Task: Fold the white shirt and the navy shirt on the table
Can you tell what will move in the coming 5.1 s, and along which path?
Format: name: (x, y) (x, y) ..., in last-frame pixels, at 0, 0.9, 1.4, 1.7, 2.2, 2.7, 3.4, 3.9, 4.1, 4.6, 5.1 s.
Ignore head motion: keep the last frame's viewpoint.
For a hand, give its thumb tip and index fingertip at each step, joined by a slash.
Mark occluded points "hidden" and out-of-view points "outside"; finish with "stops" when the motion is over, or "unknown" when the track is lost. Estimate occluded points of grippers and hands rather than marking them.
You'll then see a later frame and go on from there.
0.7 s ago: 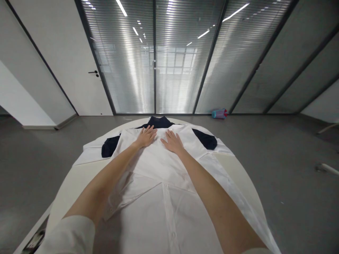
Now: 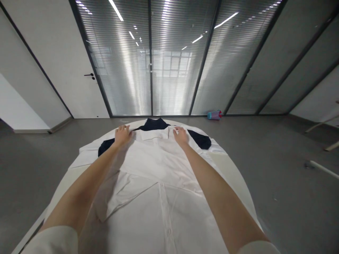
white button-up shirt: (160, 183) (157, 183) (158, 181) (158, 185) (157, 187) (157, 190) (145, 198) (142, 198) (142, 198) (141, 198) (144, 191)
left hand: (132, 132)/(130, 127) (123, 134)/(121, 134) (120, 129)/(120, 124) (169, 149)/(172, 149) outside outside outside outside outside outside unknown
right hand: (174, 130)/(175, 128) (185, 134)/(186, 133) (187, 131)/(189, 129) (191, 134)/(192, 135) (212, 144)/(211, 145) (203, 142)/(205, 146) (162, 136)/(162, 133) (158, 140)/(160, 136) (158, 141)/(160, 138) (156, 138)/(159, 137) (150, 135)/(157, 129)

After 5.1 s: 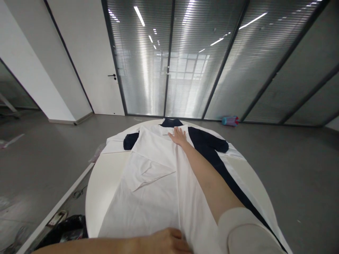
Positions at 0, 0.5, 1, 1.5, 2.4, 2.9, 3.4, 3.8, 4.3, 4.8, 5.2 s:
white button-up shirt: (162, 182) (163, 178) (163, 181) (163, 181) (167, 182) (168, 184) (170, 186) (175, 186) (178, 186) stops
right hand: (169, 133)/(174, 128) (167, 132)/(174, 127) (174, 131)/(180, 128) (158, 148)/(154, 146) outside/(95, 253) (109, 243)/(121, 243) (137, 233)/(129, 227) (170, 248)/(166, 249) (210, 253)/outside outside outside

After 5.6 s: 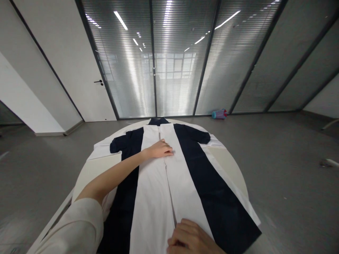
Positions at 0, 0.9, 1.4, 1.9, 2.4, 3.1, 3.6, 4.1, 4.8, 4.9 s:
white button-up shirt: (167, 181) (165, 180) (166, 180) (166, 180) (166, 180) (166, 180) (169, 186) (167, 174) (163, 163) (163, 164)
left hand: (174, 157)/(169, 157) (168, 142)/(168, 135) (160, 131)/(158, 129) (176, 161)/(179, 151) (177, 183)/(183, 177) (169, 229)/(185, 220) outside/(151, 239) (136, 199)/(143, 196) (142, 189)/(137, 165) (142, 191)/(140, 167)

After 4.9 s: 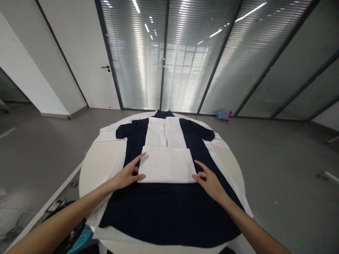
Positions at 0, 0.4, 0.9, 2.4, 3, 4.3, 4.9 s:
left hand: (146, 175)/(144, 154) (145, 166)/(146, 159) (163, 166)/(165, 152) (173, 116)/(170, 112) (156, 133)/(152, 136) (144, 171)/(139, 173) (142, 176)/(140, 163)
right hand: (193, 173)/(194, 161) (195, 171)/(194, 160) (166, 169)/(170, 153) (172, 168)/(174, 154) (183, 137)/(183, 138) (189, 166)/(197, 176) (193, 171)/(198, 178)

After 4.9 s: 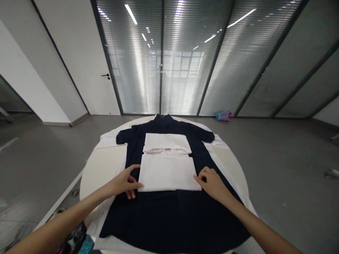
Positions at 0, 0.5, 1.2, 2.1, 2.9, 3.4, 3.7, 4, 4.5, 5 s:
left hand: (143, 182)/(140, 168) (157, 151)/(162, 144) (162, 141)/(163, 136) (156, 146)/(156, 139) (155, 146)/(156, 140) unknown
right hand: (195, 175)/(200, 182) (179, 149)/(173, 144) (166, 139)/(166, 134) (166, 144)/(168, 137) unknown

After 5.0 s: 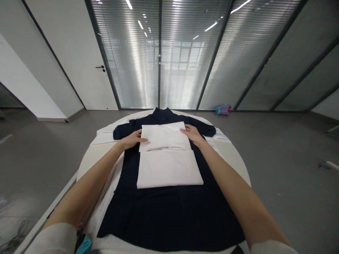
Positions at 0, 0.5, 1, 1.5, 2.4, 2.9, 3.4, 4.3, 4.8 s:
white button-up shirt: (167, 155) (168, 153) (166, 150) (167, 149) (169, 154) (166, 155) (166, 155) (166, 155) (161, 151)
left hand: (149, 141)/(150, 132) (148, 150)/(151, 137) (150, 145)/(149, 142) (148, 148)/(151, 143) (148, 146)/(152, 142) (166, 173)/(168, 148) (164, 165)/(162, 143) (156, 149)/(153, 139) (149, 145)/(148, 137)
right hand: (178, 129)/(181, 126) (183, 149)/(183, 141) (181, 149)/(179, 137) (181, 147)/(181, 141) (189, 139)/(185, 137) (161, 162)/(163, 145) (170, 154)/(172, 141) (177, 153)/(180, 140) (171, 149)/(175, 137)

